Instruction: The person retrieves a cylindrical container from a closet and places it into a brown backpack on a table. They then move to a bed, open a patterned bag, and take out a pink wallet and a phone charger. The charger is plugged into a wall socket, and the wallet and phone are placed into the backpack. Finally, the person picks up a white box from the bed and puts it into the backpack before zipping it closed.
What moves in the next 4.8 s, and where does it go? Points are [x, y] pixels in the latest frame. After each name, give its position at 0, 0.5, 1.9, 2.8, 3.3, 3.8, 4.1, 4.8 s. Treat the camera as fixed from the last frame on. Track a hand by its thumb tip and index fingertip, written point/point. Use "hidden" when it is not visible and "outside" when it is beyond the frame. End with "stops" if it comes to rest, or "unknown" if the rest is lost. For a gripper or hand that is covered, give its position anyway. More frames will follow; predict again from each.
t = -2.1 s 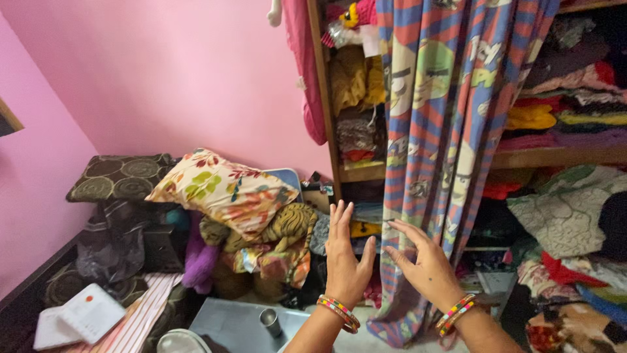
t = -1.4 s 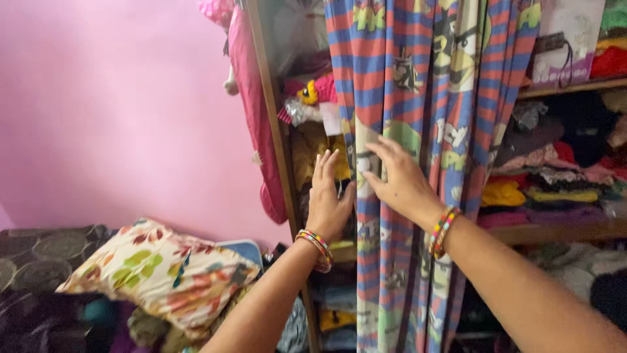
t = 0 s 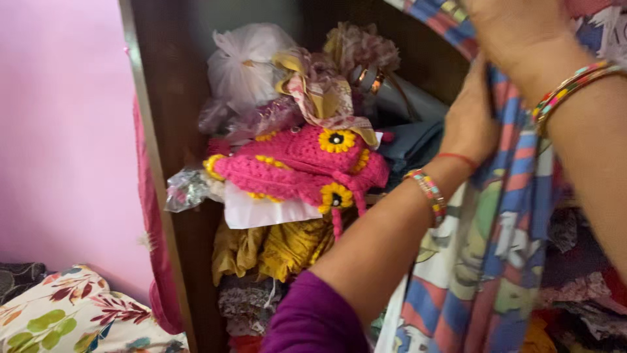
striped cartoon-print curtain: [495, 206] [512, 221] [468, 241] [468, 241] [468, 241] [468, 241] [468, 241] hidden
grey flask with copper bands: [402, 95] [402, 95] [389, 96] [404, 101] [443, 137] [453, 270] outside outside
left hand: [506, 92]/[482, 45] [510, 147]/[500, 124] [377, 174]/[385, 149] [382, 173]/[376, 137] [352, 140]/[326, 113] [249, 162]/[255, 130] outside outside

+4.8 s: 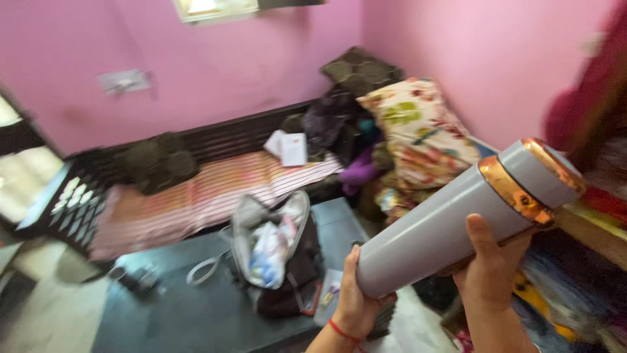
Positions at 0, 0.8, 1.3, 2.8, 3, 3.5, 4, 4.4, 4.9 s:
grey flask with copper bands: [460, 218] [314, 182] [260, 213] [196, 197] [207, 188] [212, 186] [219, 196] [232, 199] [234, 202]
brown backpack: [274, 255] [274, 255] [274, 255] [274, 255] [274, 255] [227, 234] [238, 230] [233, 224] [243, 231]
left hand: [352, 247]/[383, 252] [264, 222]/[288, 219] [210, 250]/[240, 252] [146, 237]/[173, 237] [158, 231]/[179, 233] [205, 251]/[192, 249] [208, 237]/[204, 240] [214, 216]/[213, 209] [227, 208]/[227, 207]
right hand: [469, 217]/[510, 190] [315, 186]/[321, 159] [258, 208]/[268, 180] [202, 196]/[192, 156] [210, 187]/[205, 153] [223, 195]/[224, 174] [227, 206]/[228, 188] [239, 209]/[241, 192] [238, 215]/[237, 200]

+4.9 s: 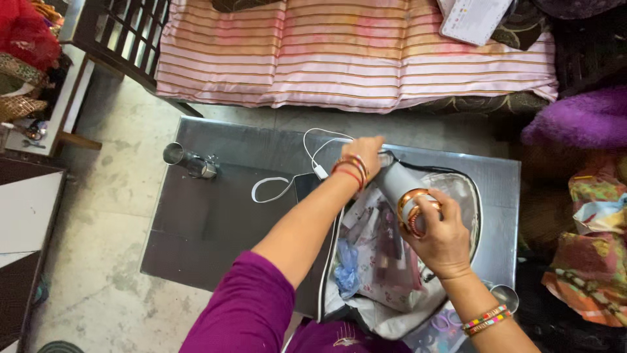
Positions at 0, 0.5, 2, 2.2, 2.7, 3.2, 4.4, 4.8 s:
grey flask with copper bands: [406, 196] hidden hidden [383, 188] [378, 219] stops
brown backpack: [397, 250] [403, 251] [378, 259] [376, 253] [365, 254] [354, 255] [363, 257] [363, 257]
left hand: [378, 154]/[379, 147] [391, 176]/[388, 165] [360, 253]/[350, 245] [361, 259]/[351, 248] [357, 260]/[347, 248] [368, 271]/[360, 260] [304, 279]/[299, 263] [254, 295]/[249, 282]
right hand: [402, 228]/[416, 198] [387, 195]/[390, 185] [379, 193]/[385, 161] [381, 197]/[388, 163] [407, 225]/[423, 197] [401, 250]/[414, 238] [334, 246]/[348, 240] [295, 264]/[305, 255]

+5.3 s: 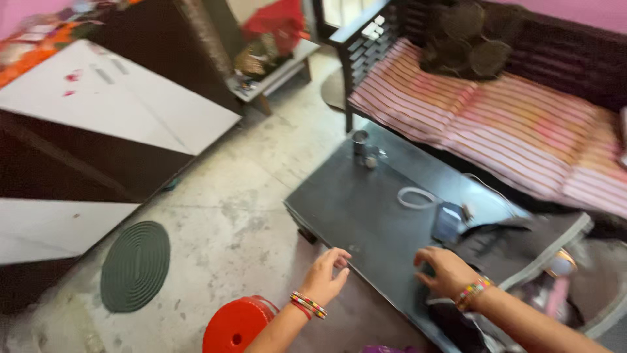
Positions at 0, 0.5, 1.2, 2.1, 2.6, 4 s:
left hand: [347, 270]/[348, 258] [332, 227]/[321, 202] [290, 166]/[264, 155] [188, 120]/[160, 106] [196, 80]/[174, 63] outside
right hand: [419, 277]/[418, 263] [354, 221]/[347, 195] [311, 172]/[289, 150] [209, 121]/[193, 84] [211, 88]/[205, 51] [323, 4]/outside

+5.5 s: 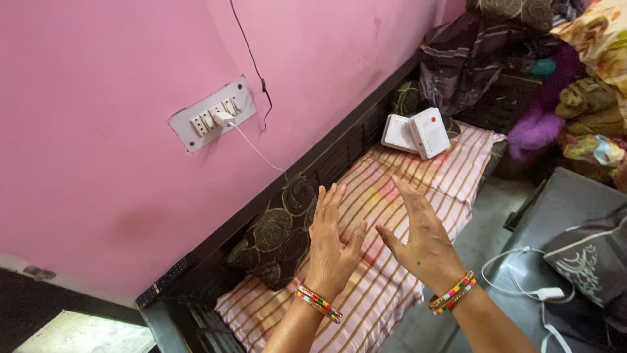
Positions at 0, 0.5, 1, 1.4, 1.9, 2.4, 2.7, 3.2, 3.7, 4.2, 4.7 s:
left hand: [366, 225]/[340, 186] [364, 136]/[347, 111] [386, 86]/[374, 61] [386, 84]/[377, 61] [391, 72]/[381, 52] [427, 37]/[417, 19] [443, 21]/[431, 8] [451, 2]/outside outside outside outside
right hand: [376, 226]/[398, 177] [367, 146]/[389, 109] [388, 104]/[410, 67] [390, 98]/[409, 65] [395, 87]/[413, 54] [429, 54]/[446, 26] [440, 39]/[459, 12] [445, 19]/outside outside outside outside

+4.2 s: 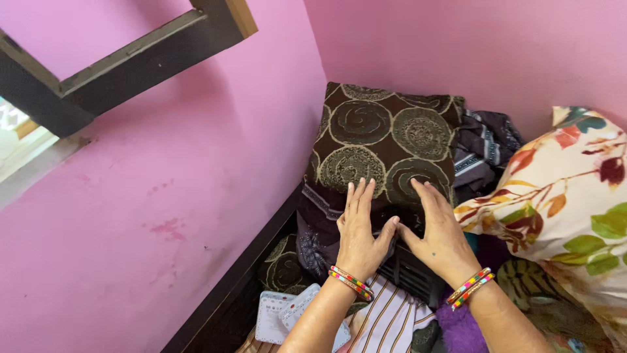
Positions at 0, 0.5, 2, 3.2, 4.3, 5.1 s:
brown cushion with circle pattern: [387, 145] [387, 145] [390, 73] [346, 77] stops
dark purple patterned cloth: [333, 221] [333, 221] [333, 221] [410, 144] [384, 133] [338, 163]
left hand: [397, 221]/[371, 181] [385, 167]/[359, 139] [343, 113]/[339, 107] [396, 139]/[383, 120] [316, 144]/[325, 137] [269, 165]/[257, 146]
right hand: [399, 224]/[418, 179] [401, 174]/[412, 134] [359, 106]/[351, 93] [449, 124]/[450, 117] [365, 128]/[359, 118] [387, 130]/[377, 119]

